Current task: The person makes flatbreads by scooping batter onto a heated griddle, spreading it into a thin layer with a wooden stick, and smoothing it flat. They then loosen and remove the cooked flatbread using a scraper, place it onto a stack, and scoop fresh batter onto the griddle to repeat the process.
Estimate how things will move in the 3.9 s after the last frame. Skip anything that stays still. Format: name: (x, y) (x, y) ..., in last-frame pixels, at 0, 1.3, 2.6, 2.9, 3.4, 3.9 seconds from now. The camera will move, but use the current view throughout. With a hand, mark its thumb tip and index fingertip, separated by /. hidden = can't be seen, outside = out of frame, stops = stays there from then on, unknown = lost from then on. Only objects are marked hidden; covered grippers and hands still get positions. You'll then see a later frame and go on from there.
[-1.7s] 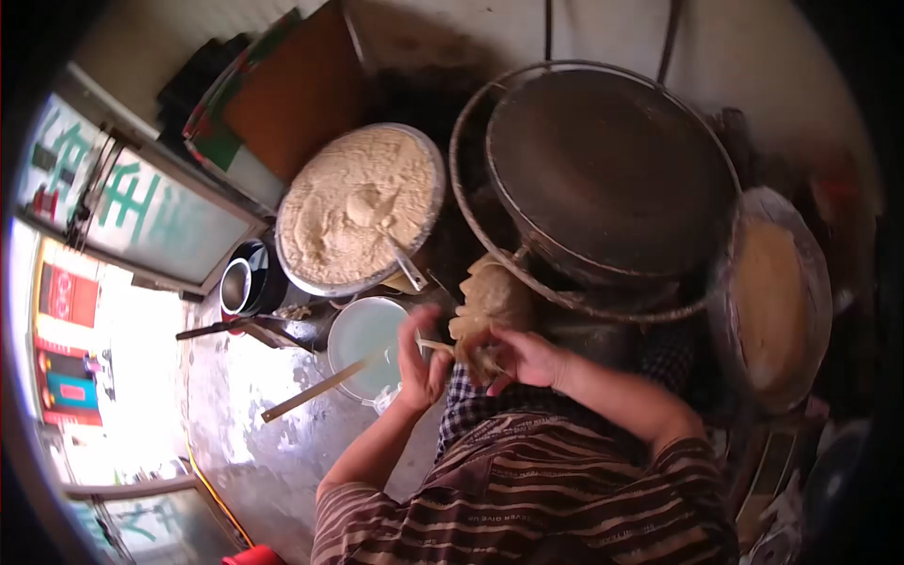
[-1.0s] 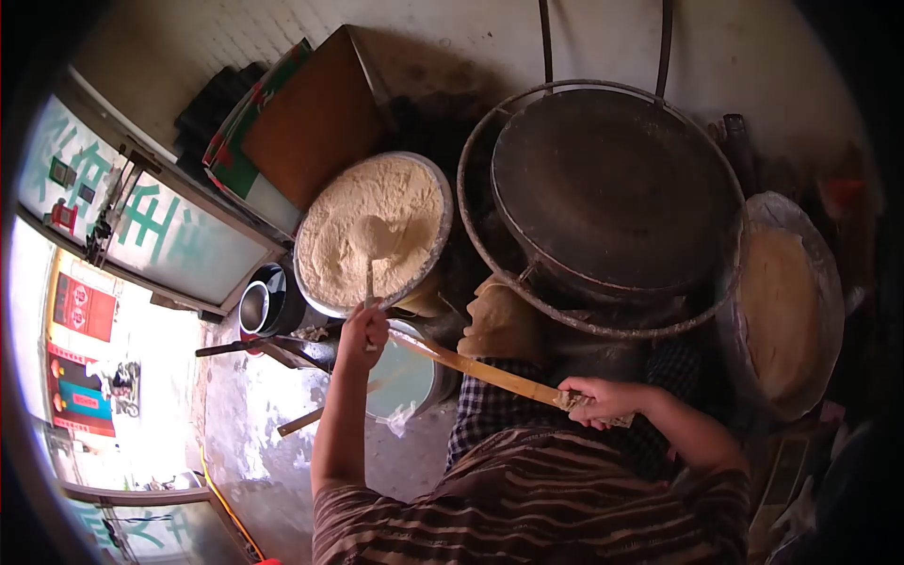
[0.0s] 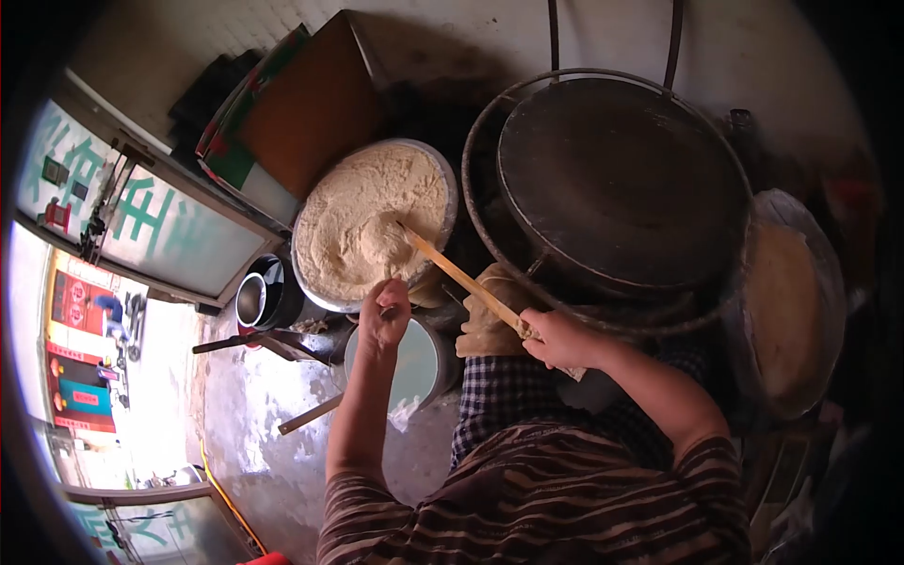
metal ladle: (386, 271) (414, 223) (367, 284) (392, 303) stops
wooden spreader with cloth-wrapped handle: (480, 292) (619, 267) (650, 311) (667, 312) (703, 321) (718, 315)
lump of thick pale batter: (384, 240) (417, 132) (674, 256) (689, 254) (711, 251) (728, 255)
left hand: (388, 276)/(384, 285) (400, 280)/(421, 259) (375, 315)/(359, 304) (471, 297)/(457, 279) (551, 288)/(554, 294) (509, 257)/(515, 264)
right hand: (527, 343)/(527, 334) (649, 373)/(641, 348) (664, 375)/(669, 370) (670, 391)/(675, 387) (706, 403)/(712, 399) (714, 388)/(717, 385)

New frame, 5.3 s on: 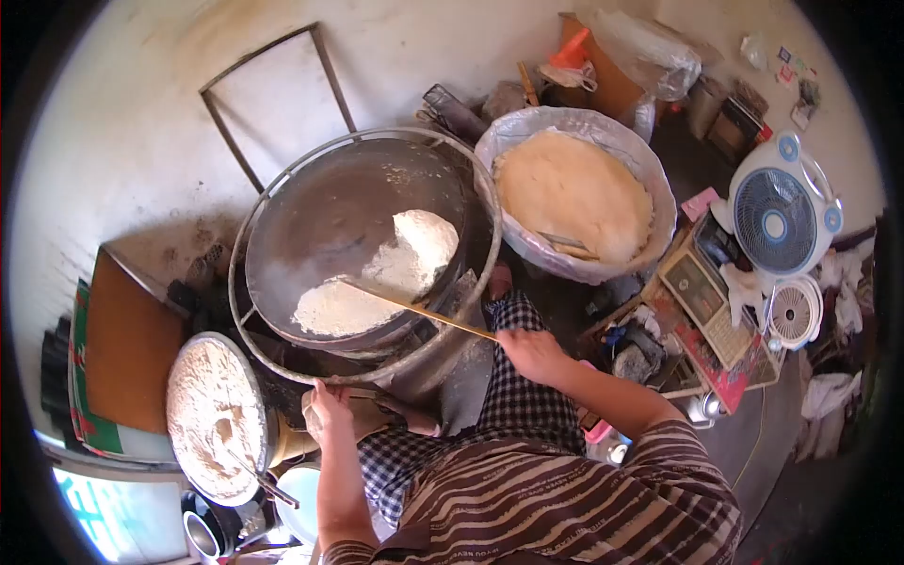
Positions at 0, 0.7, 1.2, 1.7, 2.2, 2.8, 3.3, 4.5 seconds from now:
wooden spreader with cloth-wrapped handle: (431, 315) (463, 269) (430, 280) (443, 311) (426, 308) (451, 260) (442, 280) (452, 303)
left hand: (313, 380)/(324, 378) (319, 375)/(333, 373) (286, 370)/(303, 367) (315, 381)/(324, 375) (302, 375)/(318, 372) (285, 371)/(299, 368) (314, 378)/(325, 378) (309, 384)/(329, 382)
right hand: (514, 339)/(514, 333) (520, 318)/(524, 314) (483, 333)/(484, 327) (500, 340)/(502, 332) (509, 346)/(509, 337) (489, 314)/(493, 310) (496, 335)/(497, 329) (518, 334)/(519, 327)

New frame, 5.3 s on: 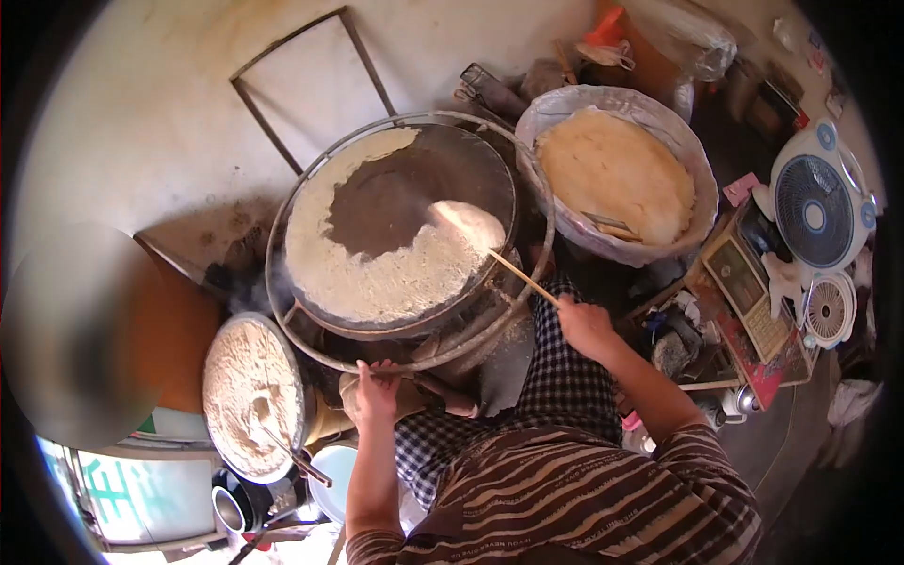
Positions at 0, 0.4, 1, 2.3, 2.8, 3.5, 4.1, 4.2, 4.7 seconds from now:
wooden spreader with cloth-wrapped handle: (508, 266) (506, 271) (504, 256) (496, 274) (486, 257) (493, 253) (459, 276) (491, 247) (476, 226)
round rotating griddle with metal ring: (400, 226) (373, 242) (370, 235) (397, 224) (396, 221) (390, 223) (395, 219) stops
lump of thick pale batter: (470, 225) (458, 227) (464, 222) (458, 229) (460, 216) (440, 223) (438, 211) (440, 209) (438, 194)
left hand: (358, 363)/(376, 362) (335, 361)/(353, 360) (352, 359)/(367, 363) (340, 362)/(353, 364) (349, 366)/(362, 364) (348, 365)/(363, 363) (329, 359)/(343, 356) (348, 362)/(363, 360) (328, 352)/(341, 353)
right hand: (563, 315)/(569, 310) (548, 311)/(546, 305) (561, 300)/(561, 291) (565, 318)/(567, 311) (536, 306)/(542, 302) (564, 288)/(564, 281) (533, 309)/(533, 301) (556, 281)/(556, 274) (541, 267)/(543, 262)

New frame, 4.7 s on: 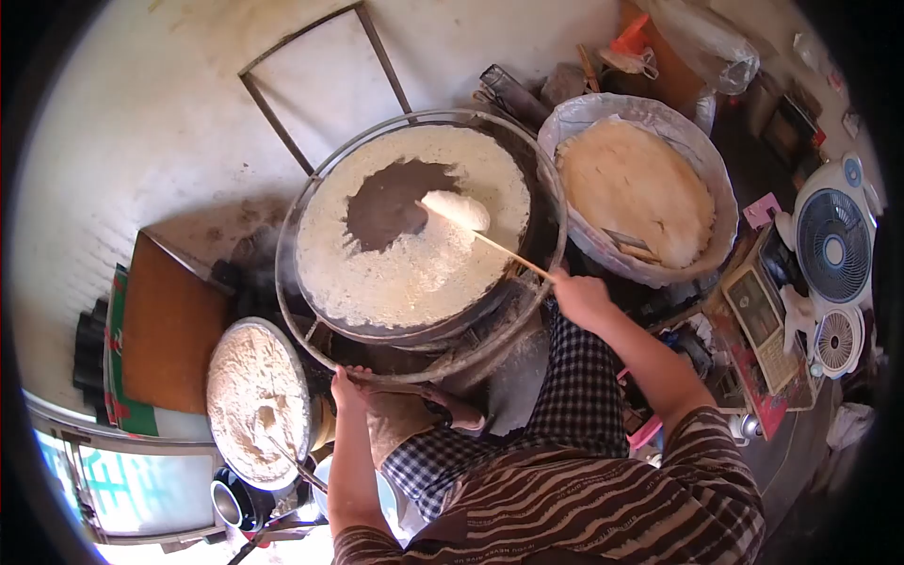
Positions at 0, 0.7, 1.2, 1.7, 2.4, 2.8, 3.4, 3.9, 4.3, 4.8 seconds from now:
wooden spreader with cloth-wrapped handle: (497, 246) (456, 299) (496, 255) (493, 239) (486, 252) (498, 249) (468, 298) (490, 253) (483, 253) (465, 280)
round rotating griddle with metal ring: (414, 229) (414, 230) (415, 232) (408, 233) (387, 247) (413, 235) stops
lump of thick pale batter: (458, 210) (448, 216) (447, 216) (442, 207) (433, 227) (449, 220) (444, 225) (443, 220) (437, 221) (425, 222)
left hand: (337, 365)/(349, 367) (361, 370)/(375, 372) (359, 370)/(378, 370) (350, 356)/(360, 359) (352, 373)/(370, 375) (381, 372)/(397, 375) (360, 370)/(373, 374) (365, 374)/(371, 378) (394, 382)/(409, 382) (332, 371)/(347, 371)
right hand: (562, 293)/(565, 287) (538, 319)/(537, 312) (566, 294)/(568, 286) (551, 280)/(554, 274) (560, 293)/(560, 288) (564, 288)/(566, 284) (548, 323)/(547, 316) (559, 293)/(560, 287) (549, 293)/(551, 290) (517, 316)/(517, 310)

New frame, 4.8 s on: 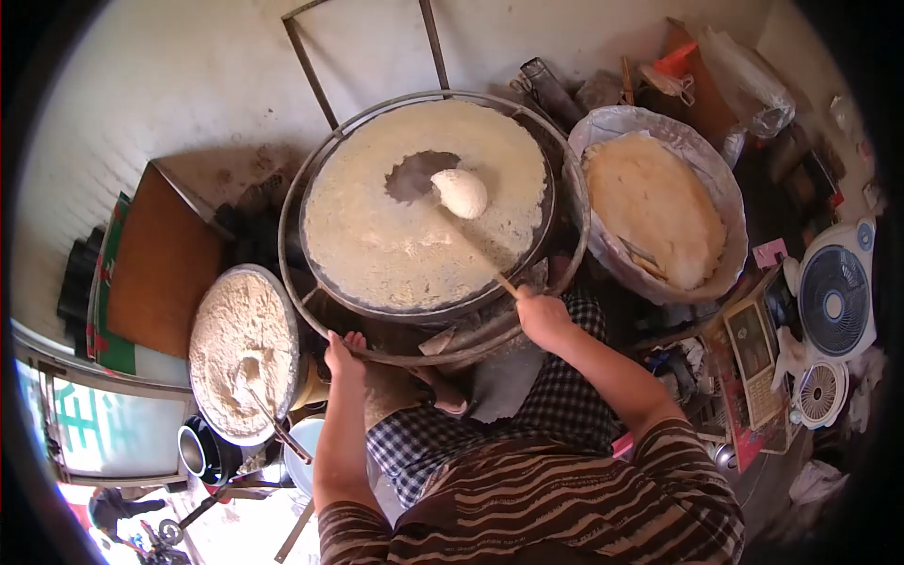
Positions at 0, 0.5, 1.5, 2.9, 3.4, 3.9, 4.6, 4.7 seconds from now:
metal ladle: (267, 414) (267, 414) (267, 414) (261, 409) (248, 410) (372, 226) (265, 310) (253, 350)
wooden spreader with cloth-wrapped handle: (483, 260) (471, 265) (453, 249) (473, 252) (487, 259) (506, 199) (450, 285) (472, 241)
lump of thick pale batter: (460, 192) (447, 192) (430, 184) (445, 185) (445, 185) (445, 185) (245, 272) hidden
left hand: (328, 331)/(342, 333) (389, 342)/(397, 344) (335, 320)/(320, 330) (287, 441)/(265, 423) (268, 416)/(272, 421) (386, 252)/(380, 249) (275, 321)/(275, 333) (254, 360)/(258, 366)
right hand: (529, 304)/(529, 299) (550, 301)/(549, 295) (520, 291)/(523, 288) (537, 299)/(536, 293) (563, 287)/(565, 282) (537, 252)/(542, 253) (511, 327)/(516, 319) (512, 293)/(520, 288)

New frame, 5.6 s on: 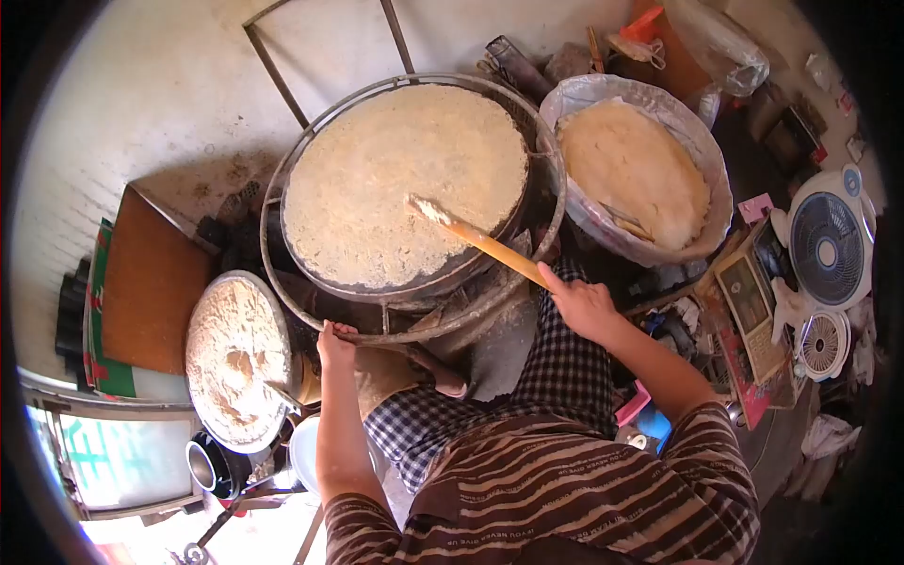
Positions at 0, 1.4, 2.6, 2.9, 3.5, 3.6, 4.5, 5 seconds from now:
wooden spreader with cloth-wrapped handle: (487, 246) (474, 201) (353, 354) (353, 449) hidden hidden hidden hidden
long flat wooden stick: (311, 533) (311, 533) (311, 533) (311, 533) hidden hidden (494, 190) (399, 268)
left hand: (325, 321)/(332, 326) (358, 351)/(340, 343) (375, 425)/(355, 411) (337, 495)/(346, 500) (291, 447)/(293, 436) (343, 427)/(338, 419) (510, 225)/(499, 195) (392, 268)/(387, 252)
right hand: (554, 303)/(545, 267) (534, 260)/(514, 230) (443, 373)/(403, 349) (355, 424)/(361, 436) (324, 462)/(270, 429) (326, 457)/(319, 443) (579, 308)/(570, 273) (480, 353)/(464, 328)

